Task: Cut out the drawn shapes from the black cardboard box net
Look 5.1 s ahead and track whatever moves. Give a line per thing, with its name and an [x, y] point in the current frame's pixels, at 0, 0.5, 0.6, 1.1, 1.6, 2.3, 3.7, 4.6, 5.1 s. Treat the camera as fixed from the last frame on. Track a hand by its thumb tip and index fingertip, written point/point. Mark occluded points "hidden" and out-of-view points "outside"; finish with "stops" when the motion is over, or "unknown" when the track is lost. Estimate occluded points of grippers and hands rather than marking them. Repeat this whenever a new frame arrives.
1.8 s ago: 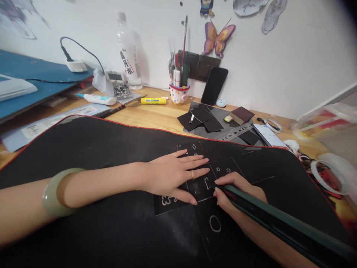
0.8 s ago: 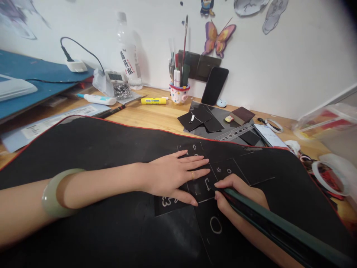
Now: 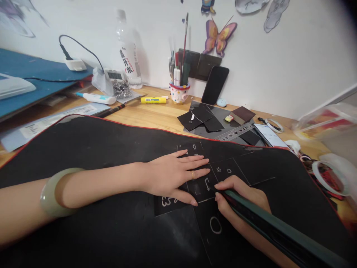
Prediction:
dark green utility knife: [273, 229] [270, 227] [270, 227] [275, 223] [273, 223] [269, 226] outside [288, 174] [274, 170]
black cardboard box net with drawn shapes: [206, 187] hidden hidden hidden hidden [206, 187] [207, 179] [196, 177] [197, 175]
right hand: [221, 193]/[219, 192] [220, 194]/[220, 193] [222, 195]/[221, 195] [222, 191]/[220, 189] [220, 193]/[218, 192] [221, 195]/[220, 196] [258, 168]/[259, 164] [213, 165]/[211, 165] [216, 162]/[214, 161]

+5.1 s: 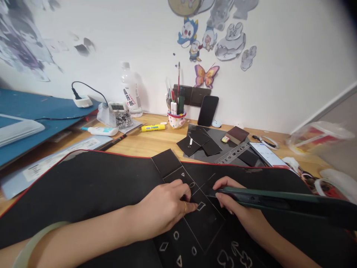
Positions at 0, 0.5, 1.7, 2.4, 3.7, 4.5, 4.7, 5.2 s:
dark green utility knife: [276, 201] [279, 197] [283, 207] [274, 206] [280, 203] [267, 203] [267, 202] [265, 204]
right hand: [218, 192]/[216, 191] [218, 191]/[217, 192] [214, 197]/[213, 195] [211, 198]/[210, 198] [225, 187]/[225, 186] [213, 198]/[211, 198] stops

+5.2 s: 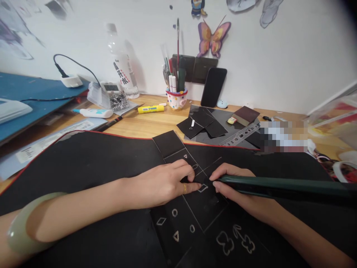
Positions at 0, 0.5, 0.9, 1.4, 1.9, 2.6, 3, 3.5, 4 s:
dark green utility knife: [279, 188] [279, 195] [281, 196] [276, 196] [277, 195] [280, 179] [286, 178] [329, 178] [319, 194]
left hand: [190, 189]/[202, 186] [190, 190]/[201, 188] [189, 189]/[202, 187] [192, 190]/[199, 190] [196, 188]/[197, 186] [190, 190]/[201, 185] [186, 188]/[202, 187] [195, 180]/[197, 156] [192, 182]/[173, 177]
right hand: [215, 182]/[213, 182] [216, 184]/[213, 186] [217, 183]/[214, 185] [218, 184]/[215, 186] [219, 184]/[217, 188] [223, 177]/[221, 178] [223, 174]/[222, 174] [247, 160]/[248, 159] [224, 171]/[223, 170]

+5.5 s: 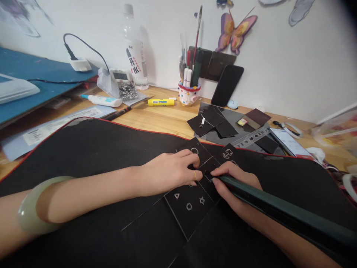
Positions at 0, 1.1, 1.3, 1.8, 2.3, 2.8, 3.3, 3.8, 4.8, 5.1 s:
dark green utility knife: [276, 210] [274, 212] [272, 212] [282, 210] [283, 212] [284, 222] [284, 215] [283, 214] [282, 210] [280, 209]
left hand: [196, 182]/[198, 179] [195, 181]/[200, 178] [195, 181]/[200, 178] [187, 178]/[209, 182] [193, 180]/[206, 178] [191, 178]/[206, 180] stops
right hand: [216, 178]/[214, 178] [218, 182]/[216, 181] [218, 183]/[216, 181] [219, 181]/[216, 178] [218, 181]/[215, 179] [223, 186]/[219, 185] [217, 180]/[214, 179] stops

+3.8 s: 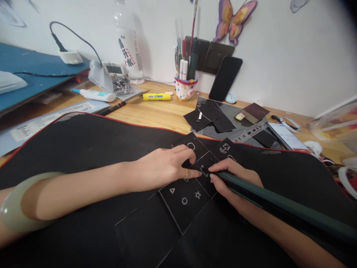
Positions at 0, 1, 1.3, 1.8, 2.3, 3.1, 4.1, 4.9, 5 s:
dark green utility knife: [279, 206] [277, 202] [275, 202] [272, 205] [269, 210] [267, 210] [269, 209] [322, 171] [331, 174]
left hand: [185, 172]/[202, 173] [186, 172]/[202, 174] [186, 172]/[202, 174] [186, 172]/[202, 174] [184, 171]/[202, 174] [183, 172]/[201, 174] [183, 170]/[202, 173] [193, 151]/[204, 140] [194, 151]/[202, 133]
right hand: [214, 175]/[210, 172] [214, 173]/[210, 172] [215, 173]/[210, 172] [214, 175]/[211, 175] [217, 179]/[212, 177] [220, 181]/[216, 179] [221, 183]/[217, 181] [235, 157]/[237, 155] [236, 157]/[238, 155]

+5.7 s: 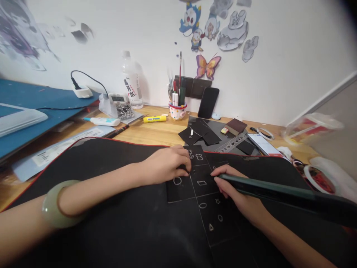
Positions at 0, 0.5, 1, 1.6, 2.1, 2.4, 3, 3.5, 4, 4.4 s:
dark green utility knife: [276, 194] [266, 193] [263, 193] [261, 197] [257, 198] [256, 198] [256, 198] [259, 182] [279, 181] [295, 190]
left hand: [187, 174]/[188, 172] [197, 194]/[207, 172] unknown
right hand: [216, 176]/[212, 176] [214, 180]/[211, 179] [214, 180]/[210, 179] [214, 180]/[210, 181] [216, 182]/[213, 183] [216, 182]/[212, 183] [217, 185]/[215, 185] [224, 173]/[223, 172] [232, 162]/[227, 160] [237, 162]/[230, 159]

